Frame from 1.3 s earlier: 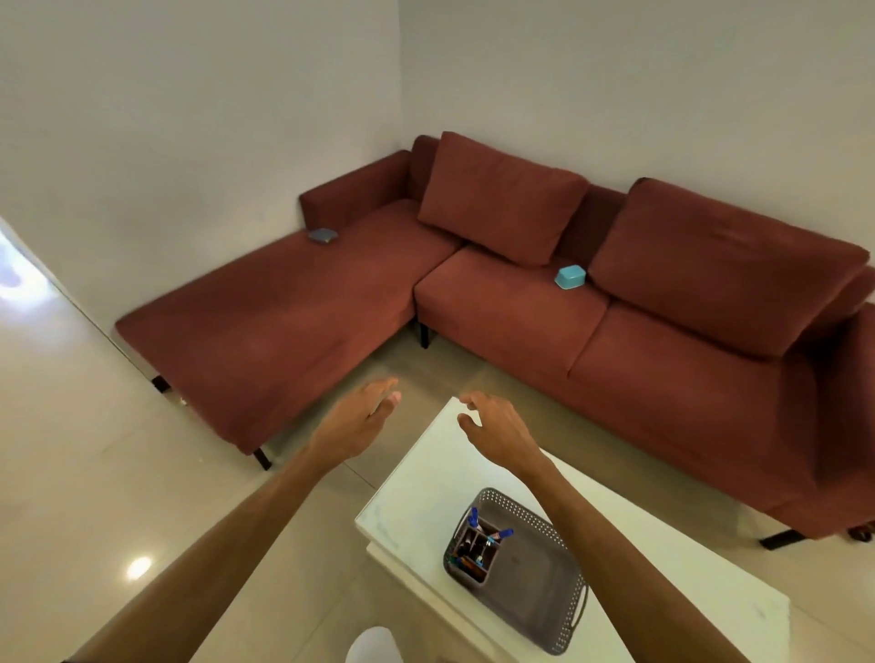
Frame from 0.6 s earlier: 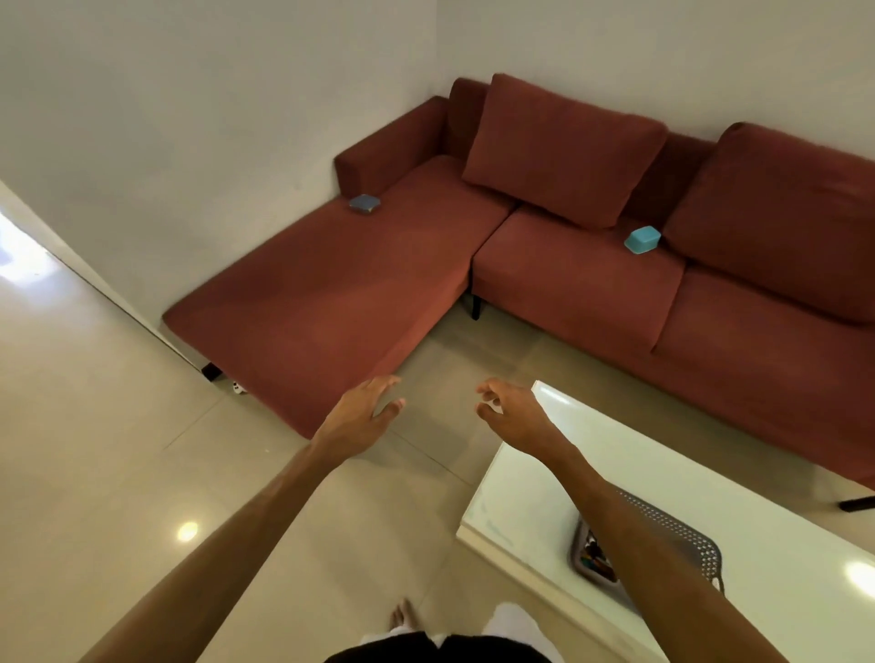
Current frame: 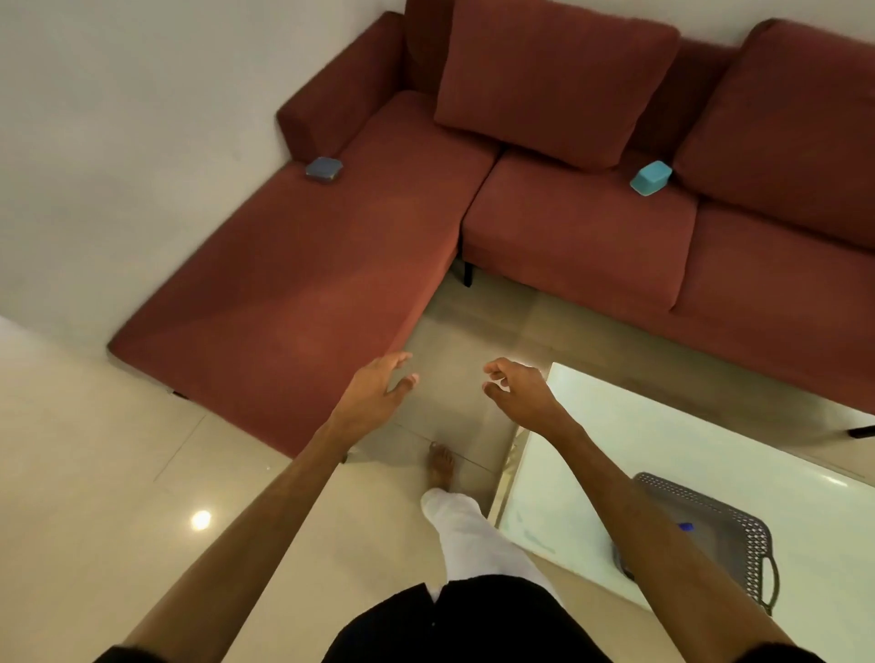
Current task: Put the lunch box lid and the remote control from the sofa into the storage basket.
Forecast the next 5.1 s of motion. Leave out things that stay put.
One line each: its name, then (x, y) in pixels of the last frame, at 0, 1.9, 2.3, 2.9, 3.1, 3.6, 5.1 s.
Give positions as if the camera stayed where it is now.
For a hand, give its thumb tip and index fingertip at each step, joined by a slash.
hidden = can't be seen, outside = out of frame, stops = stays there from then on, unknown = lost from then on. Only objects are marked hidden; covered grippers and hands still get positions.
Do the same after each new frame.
turquoise box with white lid: (651, 178) (651, 178) (639, 172) (622, 163) (603, 151) (581, 186) (743, 539)
left hand: (413, 378)/(407, 357) (594, 110)/(595, 115) (582, 123)/(581, 129) (605, 115)/(604, 120) (610, 103)/(613, 108) (587, 134)/(583, 149) (652, 435)/(644, 432)
right hand: (486, 386)/(488, 372) (643, 147)/(656, 150) unknown

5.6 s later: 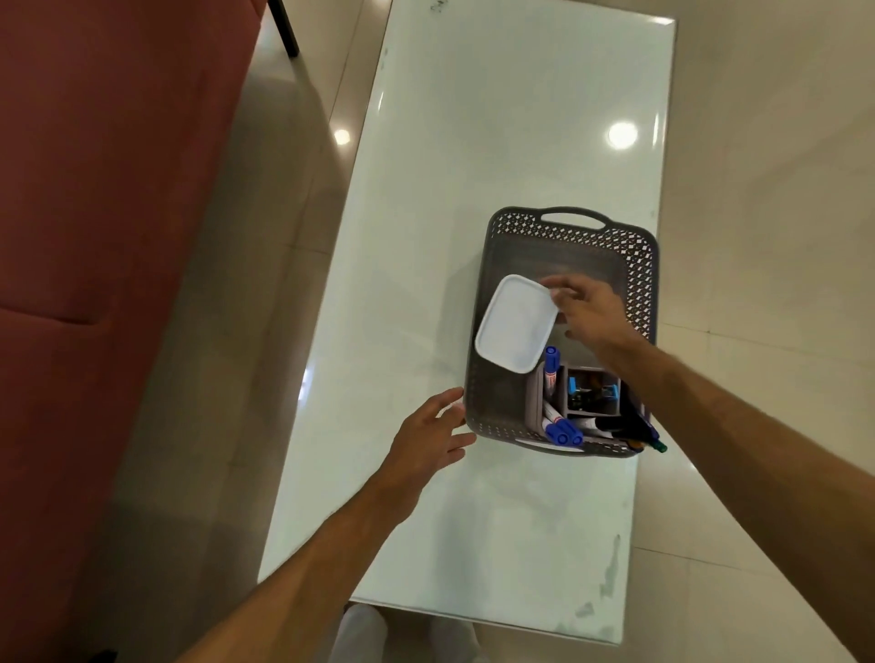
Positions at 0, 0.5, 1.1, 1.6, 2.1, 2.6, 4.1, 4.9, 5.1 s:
turquoise box with white lid: (517, 324) (502, 378) stops
grey-blue square container: outside outside outside outside outside outside outside (575, 282) (562, 303)
left hand: (462, 406)/(464, 394) (462, 417)/(460, 397) (400, 426)/(400, 406) outside outside outside outside (464, 413)/(441, 333) (453, 415)/(432, 353)
right hand: (559, 294)/(546, 284) (542, 342)/(514, 334) (506, 357)/(488, 337) (201, 608)/(172, 579) outside outside outside/(224, 640) (590, 279)/(602, 270) (577, 304)/(587, 302)

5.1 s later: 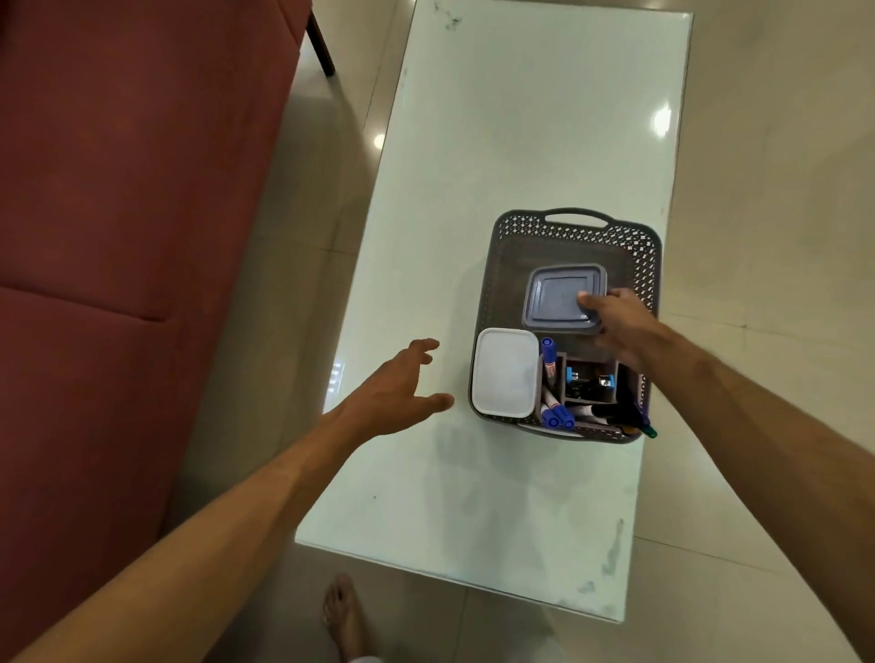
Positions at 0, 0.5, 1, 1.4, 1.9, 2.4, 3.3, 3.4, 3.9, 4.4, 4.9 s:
grey-blue square container: (563, 298) (532, 297) (521, 301) stops
small pink container: (381, 285) (381, 285) (381, 285) (381, 285) (381, 285) (381, 285) (392, 291) (390, 301) (321, 304) (410, 347) (596, 294)
left hand: (454, 398)/(438, 344) (475, 393)/(468, 361) (472, 397)/(465, 367) (468, 401)/(464, 367) (352, 386)/(350, 369) (279, 352)/(280, 348) (383, 274)/(374, 271) (377, 284)/(370, 281) (284, 267)/(284, 272) (371, 285)/(373, 291) (475, 254)/(466, 257)
right hand: (576, 299)/(589, 297) (566, 335)/(573, 290) (574, 313)/(566, 287) (547, 296)/(547, 271) (461, 288)/(434, 268) (325, 236)/(316, 222) (333, 213)/(339, 213) (334, 209)/(340, 212) (311, 243)/(311, 247) (380, 296)/(391, 299) (581, 260)/(600, 259)

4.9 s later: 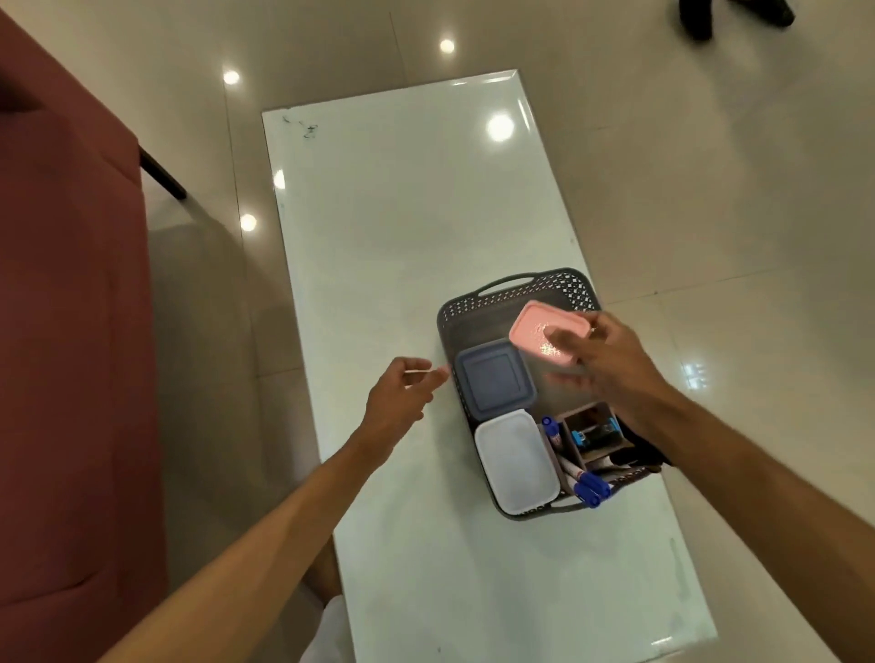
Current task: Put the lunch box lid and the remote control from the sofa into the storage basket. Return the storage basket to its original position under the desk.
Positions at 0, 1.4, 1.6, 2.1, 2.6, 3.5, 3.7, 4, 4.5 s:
turquoise box with white lid: (517, 462) (517, 462) (517, 462) (517, 462) (517, 462) outside outside outside outside
grey-blue square container: (495, 377) (495, 377) (495, 377) (495, 377) (495, 377) outside outside outside outside
small pink container: (548, 332) (481, 325) (481, 325) (481, 325) (481, 325) (487, 456) (504, 484) (550, 501) (622, 450)
grey perforated storage basket: (547, 394) (547, 394) (547, 394) (555, 432) (569, 463) outside outside outside outside
left hand: (447, 366)/(433, 366) (459, 366)/(440, 336) (456, 375)/(444, 358) (464, 558)/(468, 559) (522, 646)/(576, 614) outside outside outside outside
right hand: (552, 338)/(563, 325) (526, 282)/(526, 269) (521, 299)/(511, 268) (548, 345)/(537, 323) (569, 383)/(565, 362) (699, 624)/(715, 634) outside outside outside

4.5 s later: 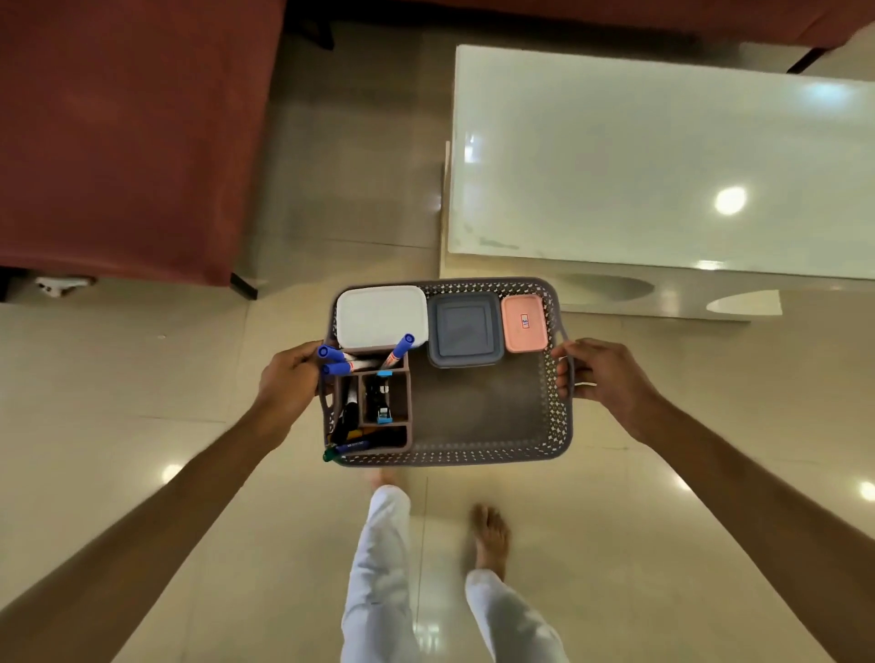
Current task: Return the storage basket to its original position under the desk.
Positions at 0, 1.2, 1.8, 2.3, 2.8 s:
turquoise box with white lid: (381, 316) (449, 300) (478, 212) (491, 180) hidden
grey-blue square container: (465, 329) (509, 308) (536, 222) (540, 194) hidden
small pink container: (524, 323) (556, 303) (580, 220) (580, 192) hidden
grey perforated storage basket: (447, 372) (498, 364) (520, 289) (528, 252) hidden
left hand: (319, 374)/(346, 362) (433, 353)/(444, 351) (459, 269)/(464, 274) (474, 231)/(474, 235) unknown
right hand: (571, 354)/(555, 366) (560, 357)/(553, 355) (581, 278)/(574, 276) (590, 239)/(585, 237) unknown

